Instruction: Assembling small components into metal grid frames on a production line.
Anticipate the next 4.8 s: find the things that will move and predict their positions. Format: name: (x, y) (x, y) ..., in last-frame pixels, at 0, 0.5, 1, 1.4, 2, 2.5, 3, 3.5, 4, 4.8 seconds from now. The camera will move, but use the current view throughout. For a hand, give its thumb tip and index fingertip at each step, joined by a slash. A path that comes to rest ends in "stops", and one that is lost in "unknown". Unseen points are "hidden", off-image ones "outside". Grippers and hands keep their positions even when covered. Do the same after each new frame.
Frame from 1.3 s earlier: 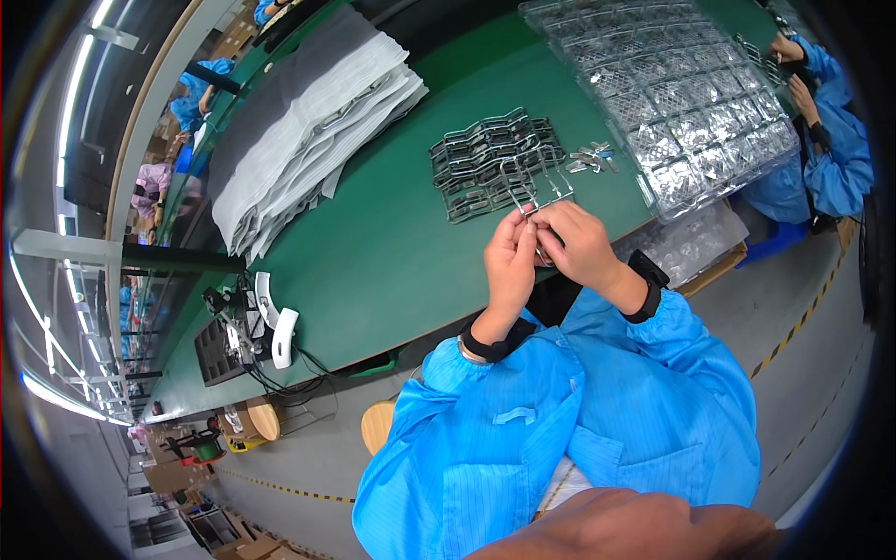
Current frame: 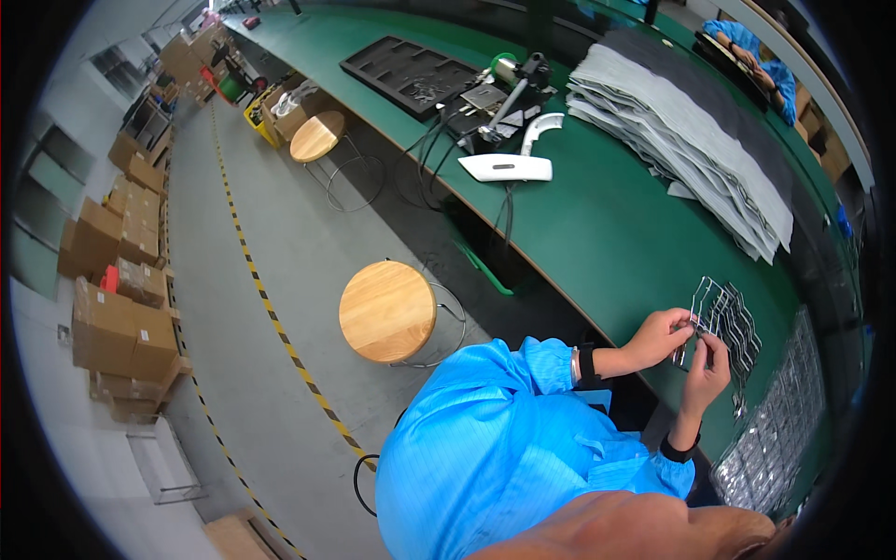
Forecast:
metal grid frame: (696, 321) (671, 290) (667, 287) (669, 286) (663, 290) (657, 296) (658, 295) (681, 294) (687, 299) (687, 299)
small metal component: hidden hidden hidden hidden hidden hidden (741, 409) (729, 414) (707, 404) (704, 406)
left hand: (692, 334)/(696, 327) (663, 300)/(666, 291) (666, 298)/(666, 290) (666, 298)/(665, 288) (652, 298)/(657, 291) (635, 301)/(640, 291) (637, 283)/(639, 279) (664, 293)/(670, 278) (702, 401)/(701, 399) (699, 403)/(697, 404)
right hand: (705, 347)/(706, 340) (726, 332)/(733, 322) (732, 303)/(729, 292) (730, 296)/(726, 289) (733, 324)/(731, 320) (748, 368)/(745, 368) (735, 425)/(739, 414) (722, 422)/(726, 414) (702, 409)/(714, 400) (704, 415)/(709, 411)

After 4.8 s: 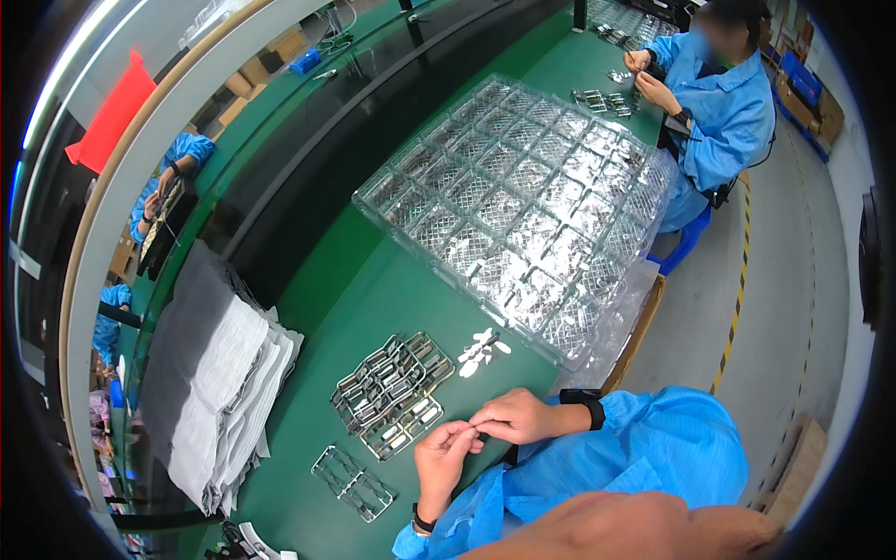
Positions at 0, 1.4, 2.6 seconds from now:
small metal component: (473, 427) (464, 398) (486, 357)
left hand: (469, 434)/(472, 428) (436, 464)/(426, 458) (400, 498)/(391, 497)
right hand: (482, 432)/(478, 428) (478, 391)/(466, 393) (500, 365)/(497, 359)

